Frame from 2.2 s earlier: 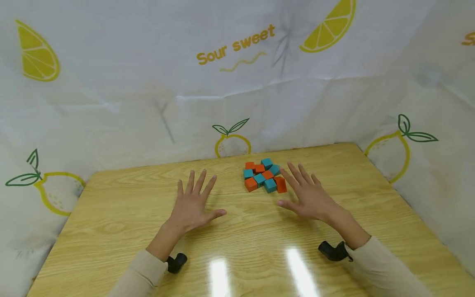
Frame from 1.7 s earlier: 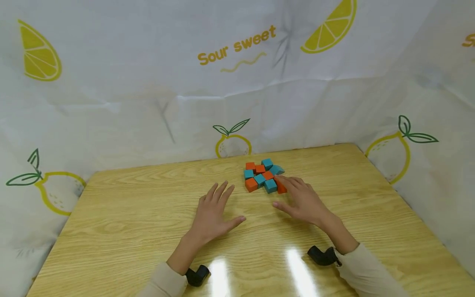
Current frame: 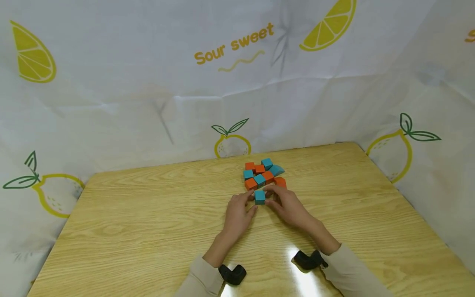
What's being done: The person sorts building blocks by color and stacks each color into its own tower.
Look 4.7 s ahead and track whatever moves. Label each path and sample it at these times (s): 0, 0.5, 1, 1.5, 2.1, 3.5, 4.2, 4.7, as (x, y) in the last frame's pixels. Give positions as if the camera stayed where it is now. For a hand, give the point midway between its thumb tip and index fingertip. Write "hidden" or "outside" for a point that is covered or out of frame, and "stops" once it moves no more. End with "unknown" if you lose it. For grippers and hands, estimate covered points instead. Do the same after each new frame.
blue cube block: (260, 197) (254, 200) (239, 204) (224, 207) (215, 216) stops
left hand: (261, 199) (257, 201) (241, 206) (226, 210) (217, 218) stops
right hand: (270, 196) (264, 200) (249, 204) (232, 207) (225, 216) (224, 215) (247, 190) (262, 181)

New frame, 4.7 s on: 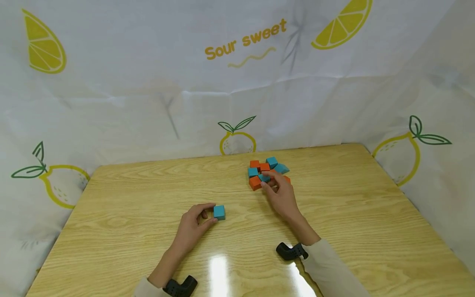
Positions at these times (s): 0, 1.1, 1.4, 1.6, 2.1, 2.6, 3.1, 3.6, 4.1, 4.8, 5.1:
blue cube block: (263, 177) (264, 181) (264, 182) (264, 182) (264, 184) (264, 186) (264, 186) (263, 186) (265, 184) (251, 190) (241, 198)
right hand: (267, 180) (268, 181) (267, 182) (267, 183) (268, 183) (270, 185) (269, 185) (269, 186) (269, 184) (257, 191) (247, 198)

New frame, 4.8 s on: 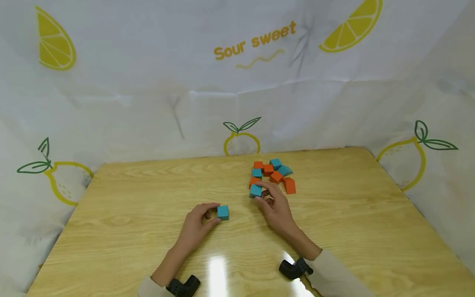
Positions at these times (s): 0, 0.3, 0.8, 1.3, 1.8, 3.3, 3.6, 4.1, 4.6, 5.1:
blue cube block: (255, 191) (246, 199) (236, 206) (234, 209) stops
right hand: (262, 192) (252, 199) (242, 206) (240, 209) (239, 210) (238, 212) (238, 212) (238, 212) (252, 196) (264, 178)

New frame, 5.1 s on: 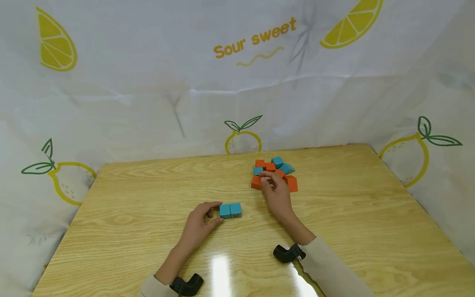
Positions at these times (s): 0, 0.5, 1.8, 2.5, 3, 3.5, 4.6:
blue cube block: (258, 171) (258, 171) (260, 174) (261, 178) (262, 177) (262, 174) (233, 193)
right hand: (266, 176) (265, 172) (266, 176) (265, 178) (267, 178) (266, 176) (240, 194)

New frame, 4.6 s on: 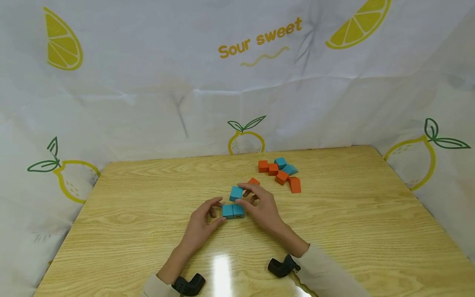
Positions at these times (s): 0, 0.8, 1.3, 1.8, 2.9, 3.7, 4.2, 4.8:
blue cube block: (236, 194) (228, 204) stops
right hand: (243, 194) (235, 202) (234, 204) (234, 205) (259, 178) (284, 164) (288, 160) (288, 161)

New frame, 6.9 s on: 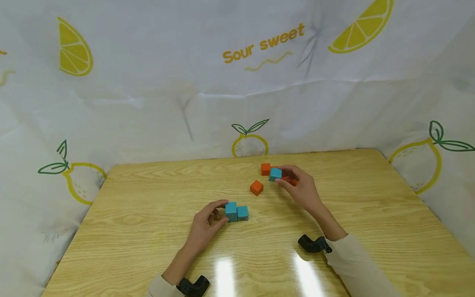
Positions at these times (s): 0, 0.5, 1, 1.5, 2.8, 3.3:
blue cube block: (275, 174) (269, 180) (261, 187) (253, 195) (243, 208) (242, 208)
right hand: (283, 175) (277, 180) (268, 187) (260, 196) (250, 208) (249, 210)

